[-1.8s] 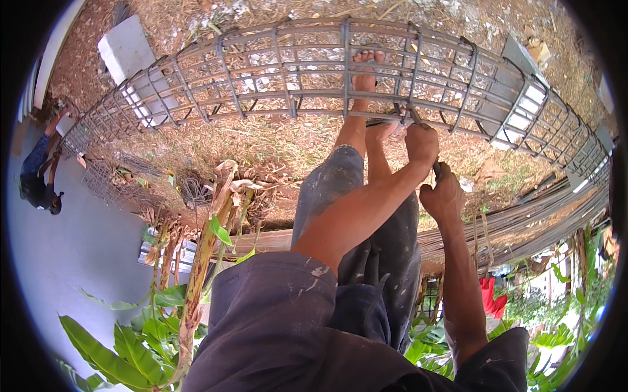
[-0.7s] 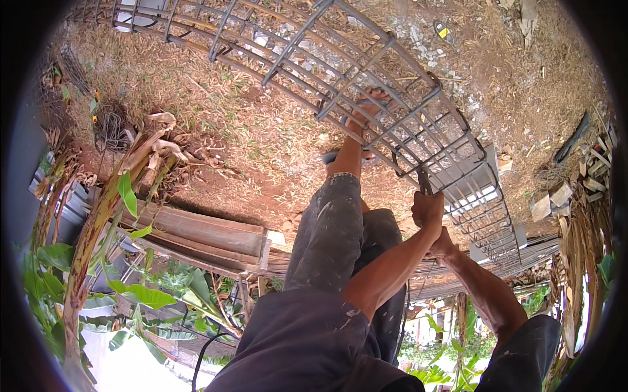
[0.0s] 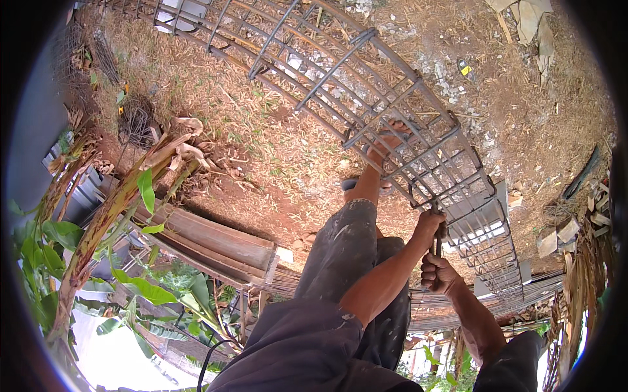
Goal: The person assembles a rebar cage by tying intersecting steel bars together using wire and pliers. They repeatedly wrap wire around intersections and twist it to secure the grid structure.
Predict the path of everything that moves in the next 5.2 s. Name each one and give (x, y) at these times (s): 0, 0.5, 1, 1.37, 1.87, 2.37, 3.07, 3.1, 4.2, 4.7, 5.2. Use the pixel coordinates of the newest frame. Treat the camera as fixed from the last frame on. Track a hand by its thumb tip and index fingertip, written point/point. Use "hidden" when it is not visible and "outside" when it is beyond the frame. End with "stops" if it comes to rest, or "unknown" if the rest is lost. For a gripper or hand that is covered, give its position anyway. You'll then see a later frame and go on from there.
long steel tying pliers: (437, 241) (416, 242) (430, 238) (458, 221) (459, 230) stops
thin piece of tie wire: hidden hidden hidden hidden hidden (380, 219) (375, 180) (368, 180) (410, 136) (412, 138) (416, 142)
left hand: (445, 213)/(443, 217) (423, 208)/(412, 204) (409, 247)/(409, 250) (387, 246)/(387, 248) (385, 225)/(389, 226) (375, 199)/(374, 202) (373, 190)/(379, 186) (366, 186)/(371, 182) (412, 121)/(405, 116) (417, 134)/(418, 129) (417, 138)/(422, 134)
right hand: (427, 255)/(424, 261) (413, 245)/(397, 253) (413, 245)/(416, 225) (435, 221)/(455, 225) (382, 251)/(376, 241) (382, 237)/(382, 230) (387, 179)/(387, 173) (380, 179)/(380, 173) (408, 149)/(407, 146) (410, 146)/(405, 141) (414, 149)/(413, 146)

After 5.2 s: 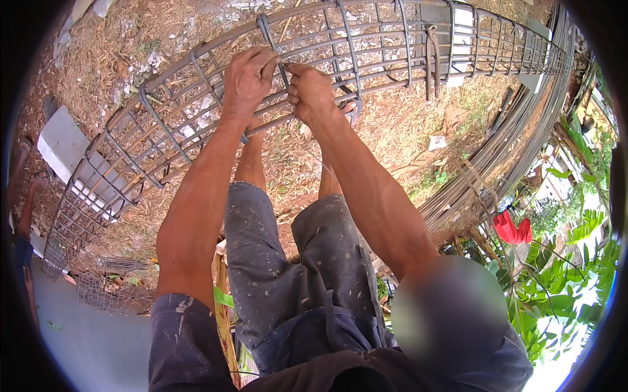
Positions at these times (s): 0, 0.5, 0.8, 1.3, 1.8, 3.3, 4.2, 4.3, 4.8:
thin piece of tie wire: (282, 63) (283, 64) (283, 63) (288, 66) (305, 56) (294, 57) (298, 70) (298, 68) (301, 61)
left hand: (275, 60)/(274, 53) (271, 58)/(271, 53) (271, 59)/(271, 54) (272, 73)/(269, 68) (281, 78)/(281, 74) (284, 68)/(287, 73) (281, 59)/(277, 56) (283, 55)/(279, 54) (294, 59)/(293, 54)
right hand: (291, 67)/(287, 67) (294, 68)/(288, 67) (295, 72)/(288, 72) (310, 76)/(312, 76) (335, 42)/(339, 45) (305, 55)/(305, 55) (306, 71)/(299, 72) (309, 67)/(302, 68) (305, 63)/(303, 69)

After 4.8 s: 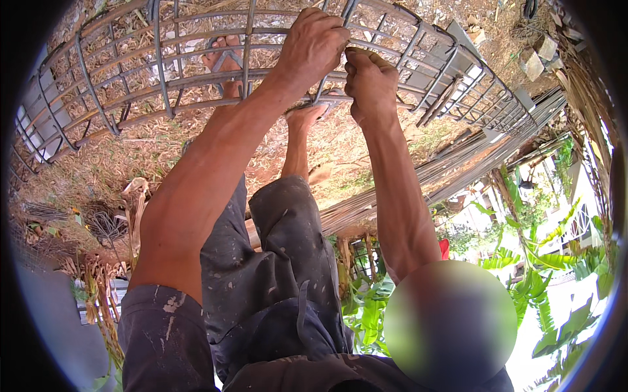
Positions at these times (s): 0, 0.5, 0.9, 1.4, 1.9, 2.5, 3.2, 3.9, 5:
long steel tying pliers: (440, 101) (440, 101) (440, 95) (432, 97) (403, 71) (403, 86) (399, 73) (396, 67) (382, 101)
thin piece of tie wire: (346, 50) (361, 51) (360, 92) (350, 98) (328, 74) hidden hidden hidden hidden
left hand: (339, 43)/(343, 39) (342, 49)/(345, 46) (327, 51)/(333, 40) (332, 52)/(339, 54) (344, 54)/(351, 52) (373, 48)/(386, 64) (387, 45)/(403, 50) (407, 49)/(410, 62) (367, 51)/(342, 46)
right hand: (352, 55)/(343, 58) (368, 61)/(367, 63) (417, 92)/(442, 87) (418, 104)/(444, 91) (425, 104)/(414, 68) (390, 79)/(397, 97) (421, 100)/(425, 114) (425, 131)/(428, 124) (389, 111)/(372, 136)

